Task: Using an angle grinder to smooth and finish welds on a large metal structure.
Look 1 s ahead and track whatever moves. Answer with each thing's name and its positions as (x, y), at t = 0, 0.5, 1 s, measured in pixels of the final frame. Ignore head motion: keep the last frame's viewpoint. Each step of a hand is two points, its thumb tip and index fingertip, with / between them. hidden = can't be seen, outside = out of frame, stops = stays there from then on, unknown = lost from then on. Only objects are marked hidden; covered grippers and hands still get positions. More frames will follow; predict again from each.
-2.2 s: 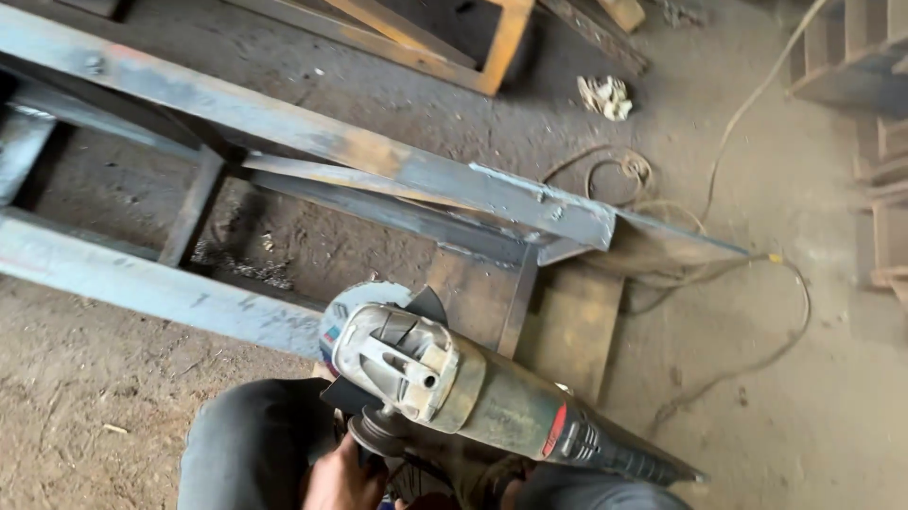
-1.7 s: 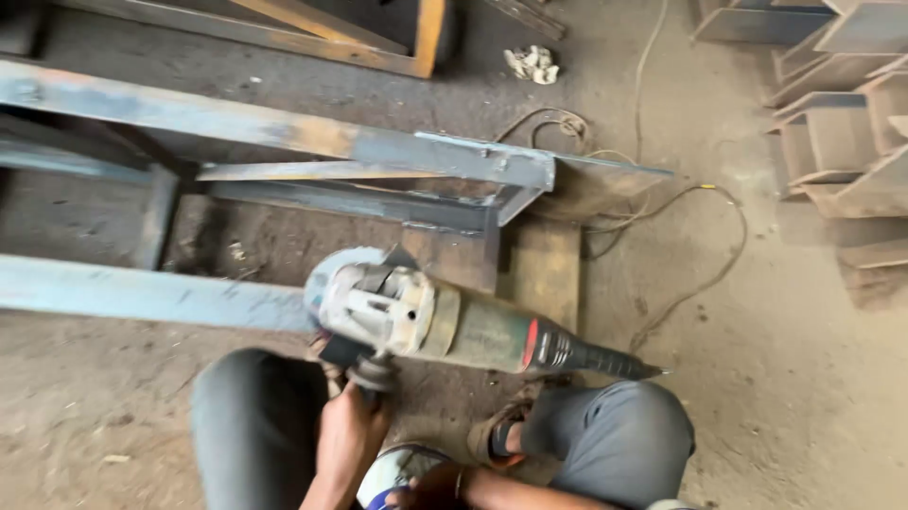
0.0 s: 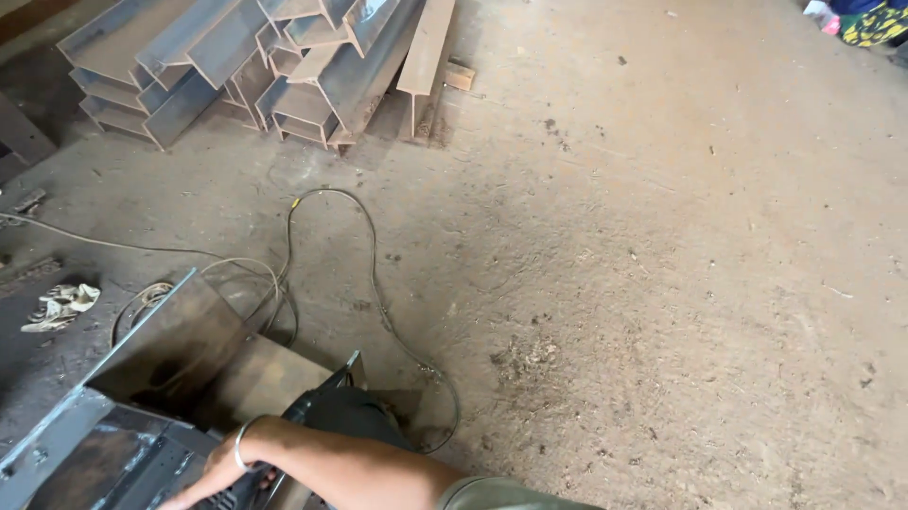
large green and silver angle grinder: (244, 490) (232, 451) (176, 423)
right hand: (178, 504)/(221, 474) (253, 460)/(303, 436) (285, 425)/(302, 401)

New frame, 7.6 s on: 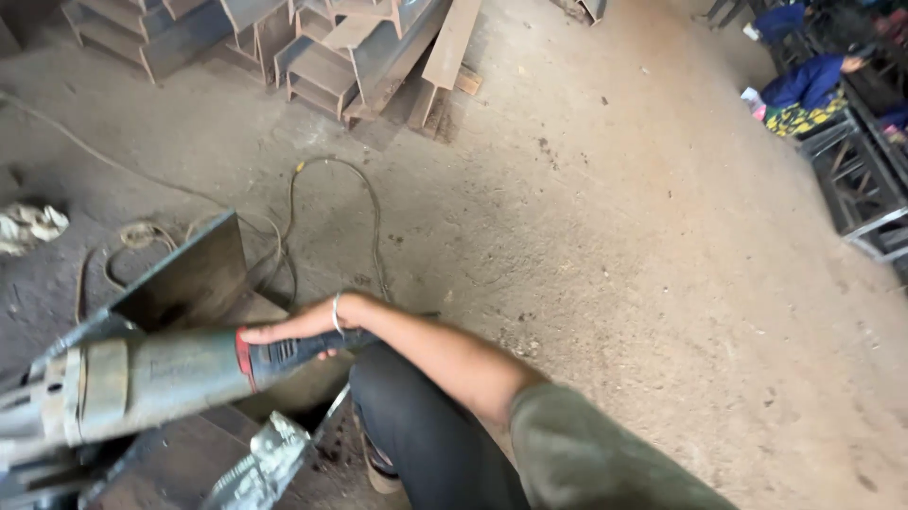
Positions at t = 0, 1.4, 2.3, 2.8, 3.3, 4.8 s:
large green and silver angle grinder: (163, 378) (94, 389) (95, 399) (107, 396) (113, 385) (121, 365)
left hand: (84, 465)/(73, 484) (47, 509)/outside (23, 508)/outside (21, 500)/(3, 492) (40, 472)/(25, 464) (80, 472)/outside
right hand: (253, 333)/(294, 361) (166, 346)/(231, 335) (165, 355)/(240, 358) (179, 360)/(258, 366) (172, 351)/(248, 359) (162, 347)/(266, 344)

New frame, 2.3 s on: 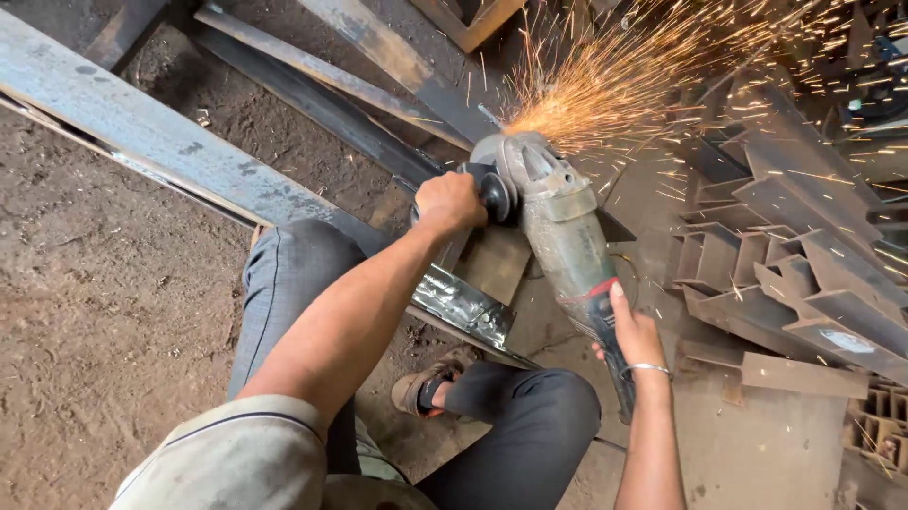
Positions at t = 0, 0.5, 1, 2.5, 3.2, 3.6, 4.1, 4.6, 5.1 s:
large green and silver angle grinder: (567, 241) (575, 250) (586, 254) (604, 257) (600, 255) (643, 259) (630, 236) (656, 239) (664, 233)
left hand: (482, 211)/(465, 198) (489, 210)/(483, 192) (502, 213)/(498, 198) (495, 230)/(467, 228) (488, 223)/(462, 221) (527, 219)/(514, 203) (522, 218)/(508, 206) (537, 222)/(521, 210) (545, 220)/(525, 208)
right hand: (617, 285)/(599, 323) (621, 298)/(599, 341) (640, 299)/(617, 339) (670, 307)/(653, 361) (671, 302)/(657, 358) (698, 292)/(680, 340) (691, 275)/(683, 327) (720, 269)/(715, 327) (734, 262)/(722, 317)

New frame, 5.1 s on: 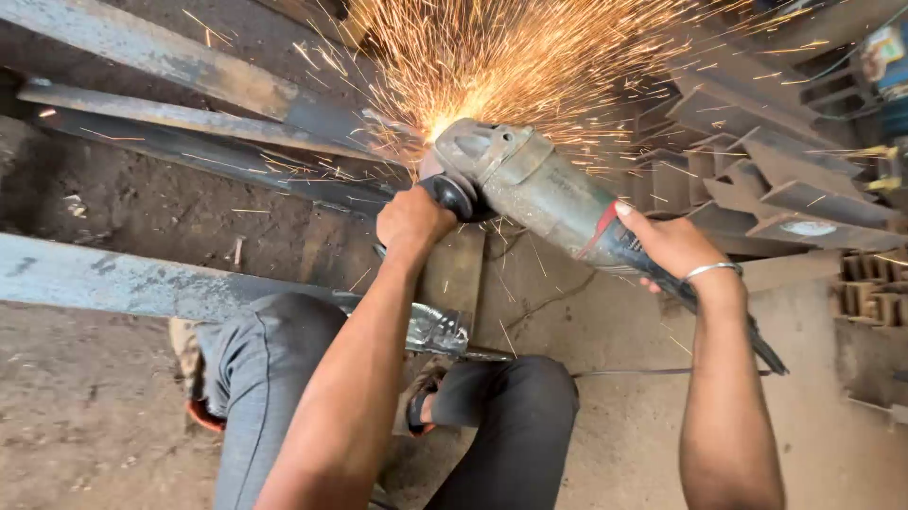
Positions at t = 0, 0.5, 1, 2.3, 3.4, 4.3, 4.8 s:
large green and silver angle grinder: (553, 195) (558, 193) (557, 187) (561, 183) (543, 203) (576, 225) (577, 222)
left hand: (445, 215)/(424, 209) (450, 214)/(434, 206) (449, 220)/(432, 213) (460, 205)/(443, 196) (442, 192)/(432, 181) (464, 243)/(436, 244) (473, 250)/(451, 264)
right hand: (617, 205)/(627, 258) (623, 196)/(647, 255) (615, 196)/(653, 254) (629, 186)/(652, 241) (612, 215)/(612, 275) (661, 239)/(682, 303) (653, 229)/(681, 288)

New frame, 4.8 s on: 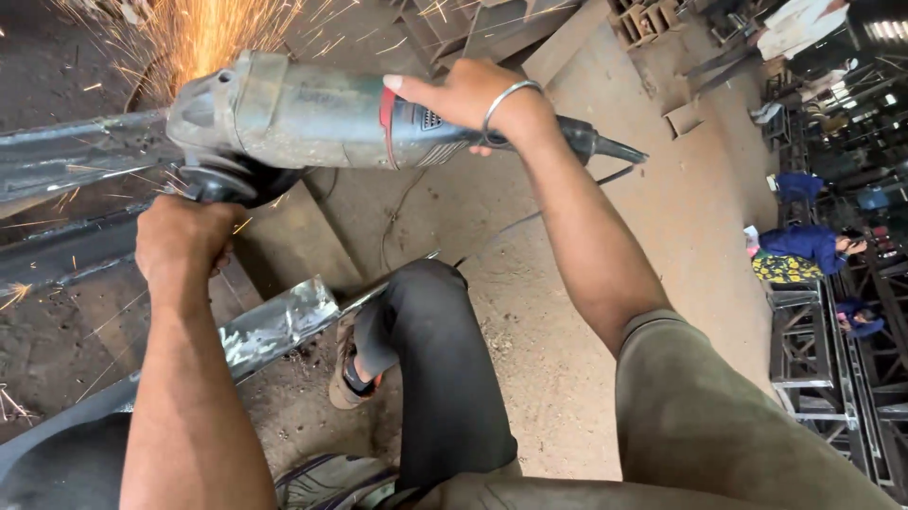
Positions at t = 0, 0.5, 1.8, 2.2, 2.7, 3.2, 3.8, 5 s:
large green and silver angle grinder: (315, 118) (307, 89) (275, 120) (286, 150) (315, 138) (306, 137) (313, 140) (304, 130)
left hand: (236, 213)/(222, 244) (235, 197)/(218, 219) (139, 175)/(100, 172) (174, 212)/(117, 209) (149, 161)/(136, 152) (159, 148)/(156, 138) (171, 145)/(165, 136) (198, 193)/(136, 202)
right hand: (383, 87)/(457, 133) (378, 59)/(446, 61) (352, 117)/(387, 174) (365, 139)/(414, 194) (371, 145)/(382, 184) (387, 144)/(401, 201) (390, 147)/(405, 203) (378, 130)/(425, 190)

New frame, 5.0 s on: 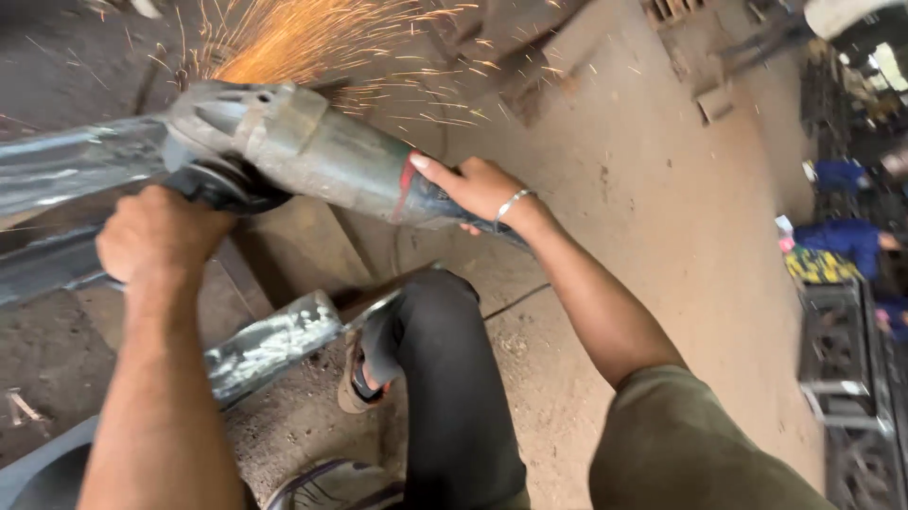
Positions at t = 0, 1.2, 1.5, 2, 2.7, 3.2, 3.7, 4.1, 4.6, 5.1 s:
large green and silver angle grinder: (338, 159) (292, 166) (258, 158) (302, 167) (255, 111) (267, 115) (229, 80) (225, 79) (224, 82) (235, 79)
left hand: (232, 215)/(172, 222) (169, 231)/(101, 234) (131, 215)/(89, 215) (144, 211)/(120, 204) (152, 203)/(129, 200) (155, 199)/(137, 195) (137, 188)/(115, 186) stops
right hand: (412, 164)/(454, 220) (371, 164)/(407, 216) (364, 171)/(404, 225) (370, 174)/(406, 223) (335, 94)/(398, 138) (349, 99)/(400, 154) (306, 54)/(385, 101) (304, 47)/(386, 102) (310, 49)/(385, 105) (311, 53)/(381, 110)

